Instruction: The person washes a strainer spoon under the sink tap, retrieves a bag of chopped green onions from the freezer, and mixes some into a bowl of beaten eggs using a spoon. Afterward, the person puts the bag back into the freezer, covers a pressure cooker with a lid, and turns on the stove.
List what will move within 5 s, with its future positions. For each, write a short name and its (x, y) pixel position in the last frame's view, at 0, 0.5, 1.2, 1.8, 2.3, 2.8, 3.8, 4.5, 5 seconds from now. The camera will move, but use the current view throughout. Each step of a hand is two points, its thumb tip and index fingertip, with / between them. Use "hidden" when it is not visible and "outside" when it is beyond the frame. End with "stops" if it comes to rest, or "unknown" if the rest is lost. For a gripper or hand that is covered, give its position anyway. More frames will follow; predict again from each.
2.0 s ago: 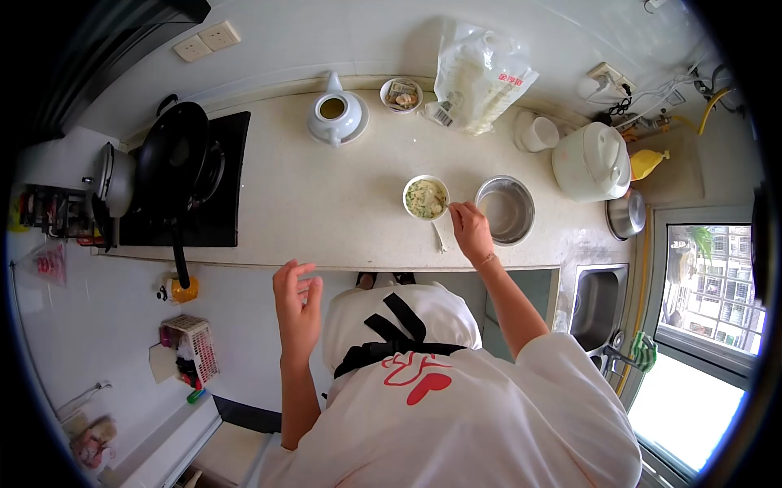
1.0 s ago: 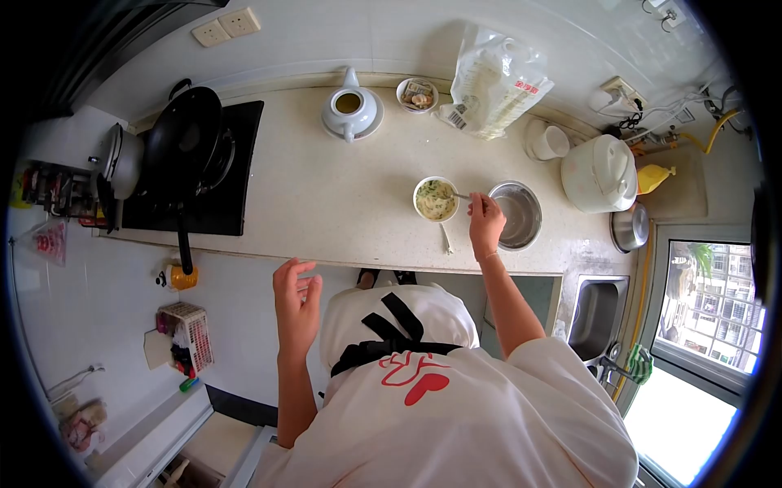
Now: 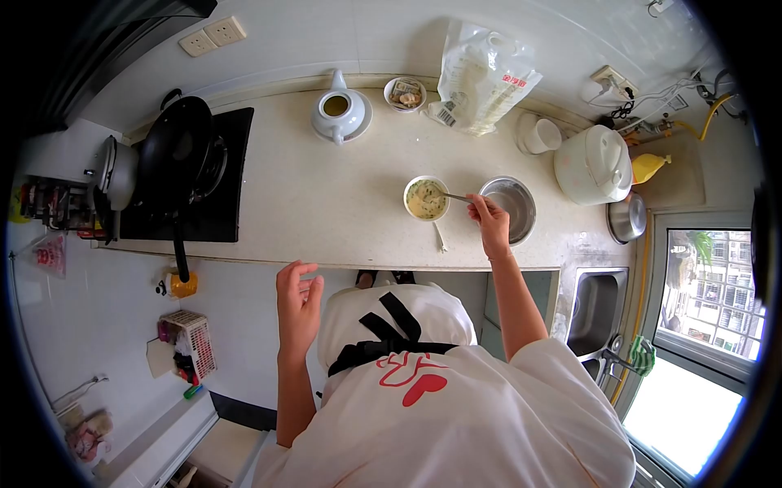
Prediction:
small metal spoon: (456, 196) (449, 192) (435, 203) (436, 205) (445, 200) (444, 205) hidden hidden hidden
left hand: (318, 279)/(313, 267) (313, 280)/(308, 266) (313, 276)/(306, 263) (318, 273)/(313, 262) (320, 274)/(313, 263) (322, 287)/(316, 276) (278, 338)/(271, 329) (181, 408)/(179, 406) (138, 358)/(138, 356)
right hand: (477, 198)/(469, 198) (473, 203)/(469, 197) (444, 209)/(442, 204) (449, 213)/(448, 208) (459, 205)/(458, 205) (465, 206)/(459, 208) (433, 215)/(450, 200) (105, 283)/(103, 269) (92, 215)/(98, 220)

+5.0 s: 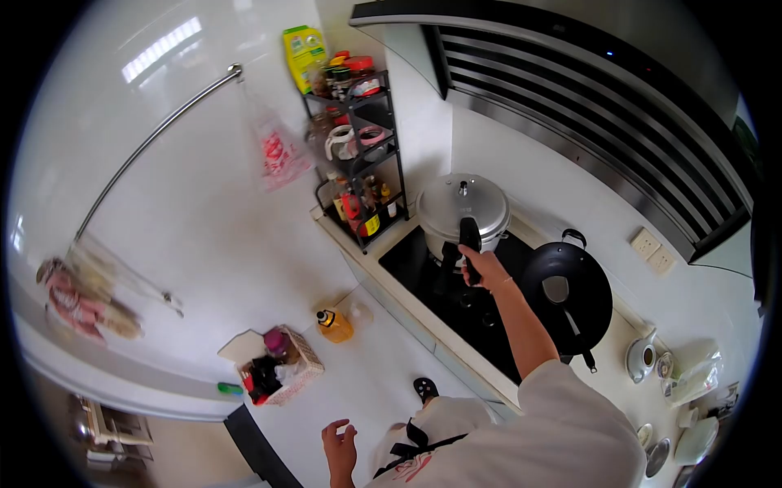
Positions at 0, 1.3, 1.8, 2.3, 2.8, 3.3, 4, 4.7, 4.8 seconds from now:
silver pressure cooker lid with black handle: (463, 205) (529, 234) (481, 202) (465, 206) stops
metal spatula with black handle: (569, 317) (569, 317) (569, 317) (569, 317) (569, 317) (564, 315) (557, 322) (548, 320) (560, 315)
left hand: (352, 429)/(347, 424) (459, 218)/(465, 203) (342, 293)/(332, 279) (327, 265)/(305, 250) (335, 271)/(321, 255) (342, 276)/(333, 259) (355, 276)/(353, 263) (344, 273)/(341, 261) (347, 275)/(344, 263)
right hand: (460, 248)/(466, 264) (495, 305)/(500, 315) (462, 249)/(466, 257) (450, 247)/(455, 257) (533, 265)/(541, 273) (583, 345)/(582, 365) (570, 322)/(578, 343) (559, 315)/(568, 329) (564, 314)/(573, 326)

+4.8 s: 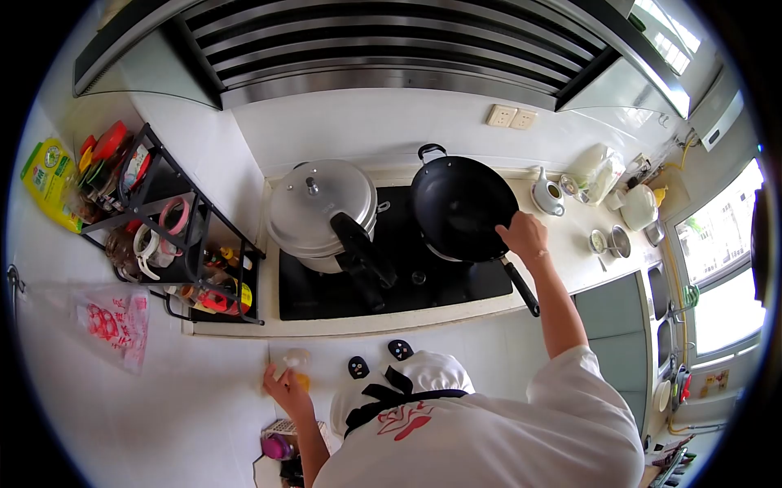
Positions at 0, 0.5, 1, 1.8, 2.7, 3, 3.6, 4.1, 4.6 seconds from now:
silver pressure cooker lid with black handle: (320, 205) (320, 205) (320, 205) (322, 210) (307, 206) (320, 207) (328, 211) (324, 214) (306, 220)
metal spatula with black handle: (484, 229) (465, 235) (466, 239) (466, 239) (466, 239) (466, 239) (466, 239) (466, 239) hidden
left hand: (289, 372)/(273, 364) (342, 339)/(336, 330) (374, 286)/(376, 288) (373, 264)/(370, 269) (306, 281)/(297, 288) (327, 278)/(319, 282) (344, 283)/(335, 293) (314, 278)/(321, 301) (358, 447)/(346, 452)
right hand: (501, 231)/(514, 234) (479, 269)/(498, 263) (486, 363)/(505, 355) (497, 410)/(501, 411) (426, 342)/(427, 345) (383, 289)/(397, 279) (386, 288)/(391, 282) (383, 286)/(388, 288) (376, 280)/(388, 283)

